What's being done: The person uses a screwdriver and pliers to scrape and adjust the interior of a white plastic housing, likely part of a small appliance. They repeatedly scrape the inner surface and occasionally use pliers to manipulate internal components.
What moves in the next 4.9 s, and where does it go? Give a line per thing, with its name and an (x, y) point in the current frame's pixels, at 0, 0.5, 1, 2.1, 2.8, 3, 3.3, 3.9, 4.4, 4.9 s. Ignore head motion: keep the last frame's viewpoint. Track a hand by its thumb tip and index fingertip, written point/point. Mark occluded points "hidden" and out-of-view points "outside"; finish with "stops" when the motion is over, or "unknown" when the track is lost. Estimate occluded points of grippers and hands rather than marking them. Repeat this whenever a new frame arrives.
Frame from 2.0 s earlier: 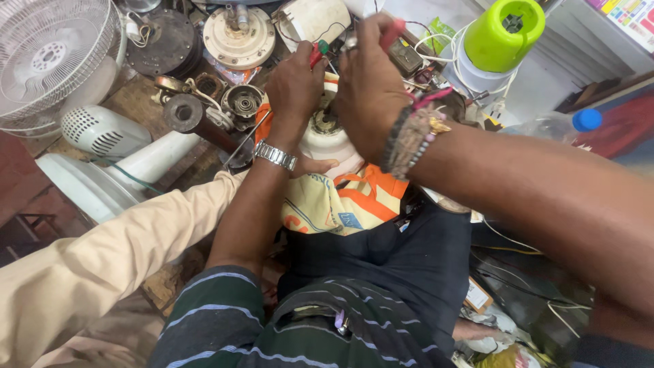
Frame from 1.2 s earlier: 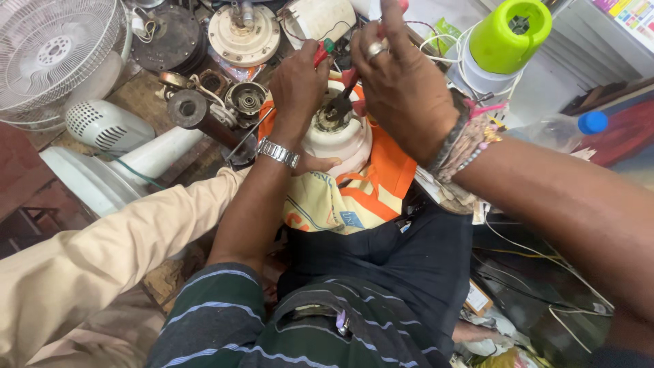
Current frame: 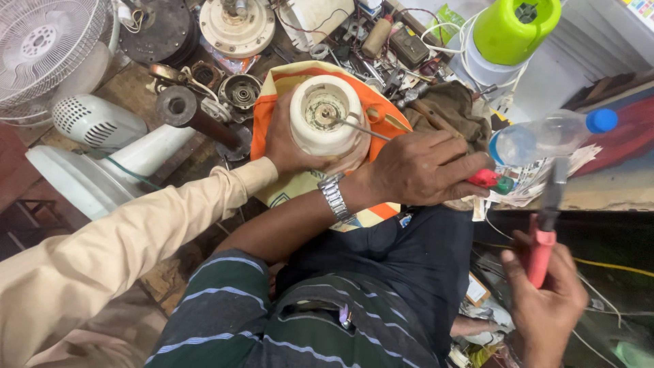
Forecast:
red-handled screwdriver with green cap: (424, 155) (432, 146) (435, 136) (423, 148) (418, 174) (402, 180) (395, 177) (391, 175) (374, 151) (400, 175)
red-handled pliers: (544, 237) (601, 249) (631, 309) (607, 245) (627, 283) (621, 282) (619, 285) (612, 286) (433, 228) (549, 264)
left hand: (486, 195)/(494, 156) (476, 178)/(491, 146) (480, 162)/(491, 130) (483, 179)/(500, 138) (469, 215)/(455, 187) (455, 216)/(431, 198) (450, 215)/(419, 199) (450, 215)/(415, 199) (444, 179)/(416, 171) (462, 199)/(444, 192)
right hand: (507, 257)/(521, 242) (535, 266)/(607, 260) (588, 287)/(619, 286) (533, 237)/(608, 215) (545, 269)/(631, 256) (539, 269)/(620, 257) (541, 272)/(624, 258) (532, 274)/(604, 262) (441, 252)/(474, 228) (485, 276)/(547, 251)

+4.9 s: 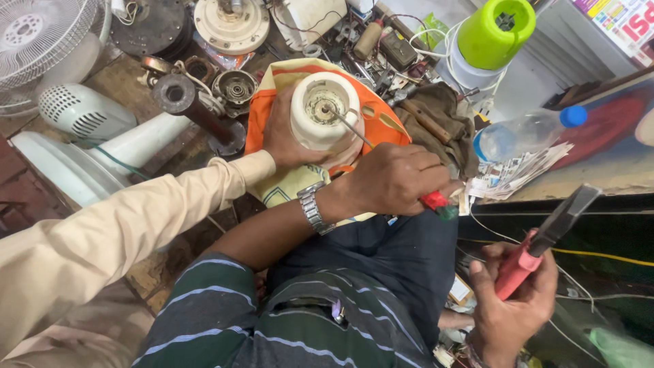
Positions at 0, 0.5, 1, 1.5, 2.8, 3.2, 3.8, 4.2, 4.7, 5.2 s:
red-handled screwdriver with green cap: (393, 166) (390, 168) (277, 160) (320, 57) (281, 84) (280, 85) (279, 83) (281, 77) (367, 23) (387, 16)
red-handled pliers: (531, 250) (544, 258) (517, 248) (436, 166) (359, 63) (348, 74) (344, 75) (371, 89) (444, 200) (458, 206)
left hand: (453, 188)/(435, 182) (453, 198)/(432, 189) (305, 165)/(281, 179) (363, 33)/(351, 25) (311, 54)/(300, 52) (309, 55)/(298, 54) (309, 52)/(298, 53) (321, 44)/(292, 40) (402, 0)/(409, 4) outside/(419, 13)
right hand: (473, 265)/(529, 238) (483, 269)/(541, 246) (468, 265)/(518, 232) (441, 201)/(455, 169) (380, 87)/(392, 42) (371, 95)/(386, 59) (356, 98)/(368, 32) (377, 104)/(391, 77) (437, 229)/(442, 201) (448, 235)/(454, 214)

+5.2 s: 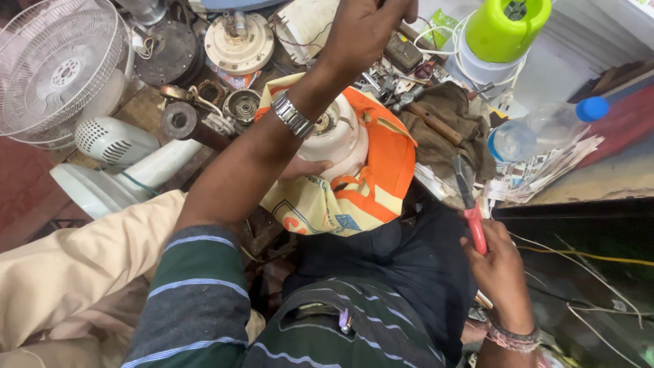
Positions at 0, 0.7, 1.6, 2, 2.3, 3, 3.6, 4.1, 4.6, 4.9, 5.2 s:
red-handled screwdriver with green cap: (373, 26) (381, 30) (385, 32) (401, 41) (403, 57) (409, 99) (395, 190) (392, 184) (388, 180) (388, 179) (397, 184)
red-handled pliers: (472, 212) (474, 215) (492, 194) (491, 77) (552, 69) (584, 163) (604, 266) (613, 294) outside (517, 297) (570, 339)
left hand: outside/(405, 19) outside/(410, 32) (432, 4)/(423, 35) (437, 15)/(438, 31) (421, 22)/(418, 43) (463, 112)/(454, 103) (453, 222)/(421, 207) (435, 204)/(412, 202) (429, 206)/(409, 200) (415, 205)/(415, 197) (441, 225)/(425, 211)
right hand: (463, 242)/(468, 219) (468, 249)/(472, 224) (481, 230)/(501, 202) (482, 93)/(505, 45) (518, 118)/(538, 75) (532, 205)/(561, 173) (534, 286)/(593, 247) (541, 303)/(598, 274) (553, 330)/(642, 352) (460, 270)/(506, 257) (505, 294)/(576, 299)

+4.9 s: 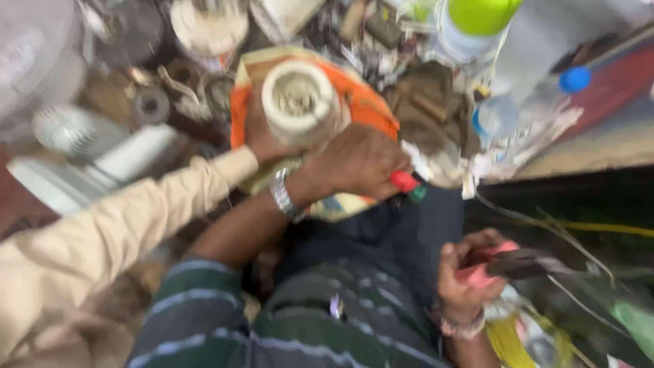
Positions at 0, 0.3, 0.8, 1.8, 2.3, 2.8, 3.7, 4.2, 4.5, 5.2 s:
red-handled screwdriver with green cap: (370, 155) (380, 160) (380, 145) (387, 140) (369, 131) (388, 147) (366, 122) (390, 142) (385, 134) (384, 132)
red-handled pliers: (496, 264) (544, 299) (592, 307) (599, 316) (499, 231) (594, 287) (451, 189) (582, 269) (603, 278) (572, 262)
left hand: (398, 181)/(398, 173) (424, 199)/(408, 186) (419, 172)/(409, 165) (434, 162)/(426, 149) (406, 154)/(393, 144) (439, 174)/(427, 164) (423, 149)/(416, 142) (440, 170)/(429, 160) (439, 155)/(423, 149) (434, 156)/(422, 145)
right hand: (442, 241)/(485, 227) (485, 261)/(550, 262) (516, 267)/(586, 272) (548, 281)/(559, 284) (461, 219)/(503, 200) (521, 258)/(596, 254) (435, 219)/(477, 190) (508, 252)/(588, 239) (526, 253)/(602, 245) (562, 304)/(613, 295)

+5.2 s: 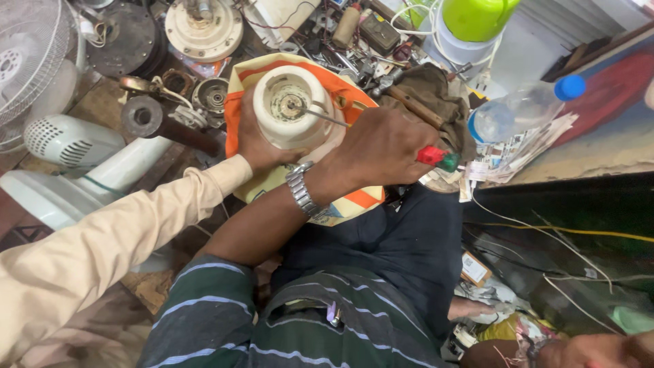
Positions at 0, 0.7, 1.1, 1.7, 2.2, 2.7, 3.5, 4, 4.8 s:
red-handled screwdriver with green cap: (381, 137) (384, 147) (379, 145) (356, 131) (314, 61) (259, 75) stops
red-handled pliers: (572, 265) (544, 250) (577, 275) (429, 212) (470, 174) (356, 70) (337, 67) (335, 89) (329, 82)
left hand: (431, 160)/(420, 150) (431, 181)/(426, 167) (425, 174)/(421, 163) (413, 162)/(407, 155) (376, 28)/(345, 35) (300, 27)/(291, 25) (305, 34)/(292, 34) (301, 34)/(291, 31) (300, 33)/(288, 29)
right hand: (564, 308)/(615, 298) (481, 249)/(539, 230) (505, 255)/(582, 244) (416, 225)/(446, 199) (450, 209)/(476, 174) (370, 73)/(363, 53) (355, 66)/(362, 35) (348, 91)/(373, 86) (358, 79)/(369, 62)

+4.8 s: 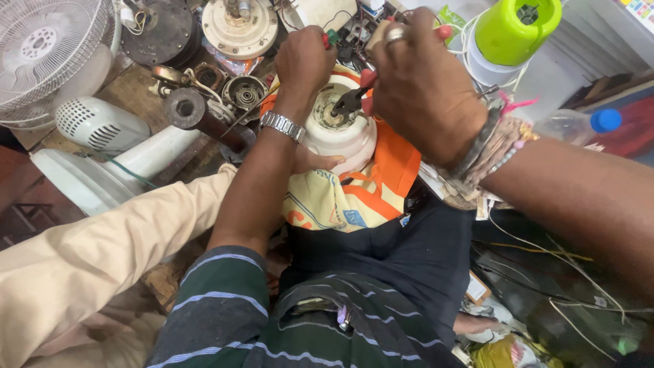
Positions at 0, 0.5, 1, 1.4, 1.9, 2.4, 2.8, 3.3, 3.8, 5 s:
red-handled screwdriver with green cap: (290, 78) (424, 122) (411, 112) (452, 122) (442, 120) (441, 123) (432, 124) (442, 125) (433, 161) (394, 185)
red-handled pliers: (368, 92) (500, 192) (502, 234) (498, 232) (528, 233) (542, 233) (563, 219) (622, 253) (606, 294) (536, 339)
left hand: (337, 39)/(325, 34) (471, 126)/(488, 99) (483, 137)/(479, 100) (508, 147)/(516, 109) (497, 141)/(509, 105) (494, 144)/(507, 109) (476, 138)/(488, 107) (501, 148)/(513, 113) (486, 203)/(502, 168) (425, 243)/(427, 215)
right hand: (398, 92)/(410, 76) (494, 222)/(497, 200) (486, 259)/(487, 240) (483, 254)/(484, 235) (503, 254)/(510, 234) (513, 254)/(522, 232) (497, 207)/(508, 191) (552, 253)/(624, 252) (533, 285)/(601, 283) (475, 318)/(524, 298)

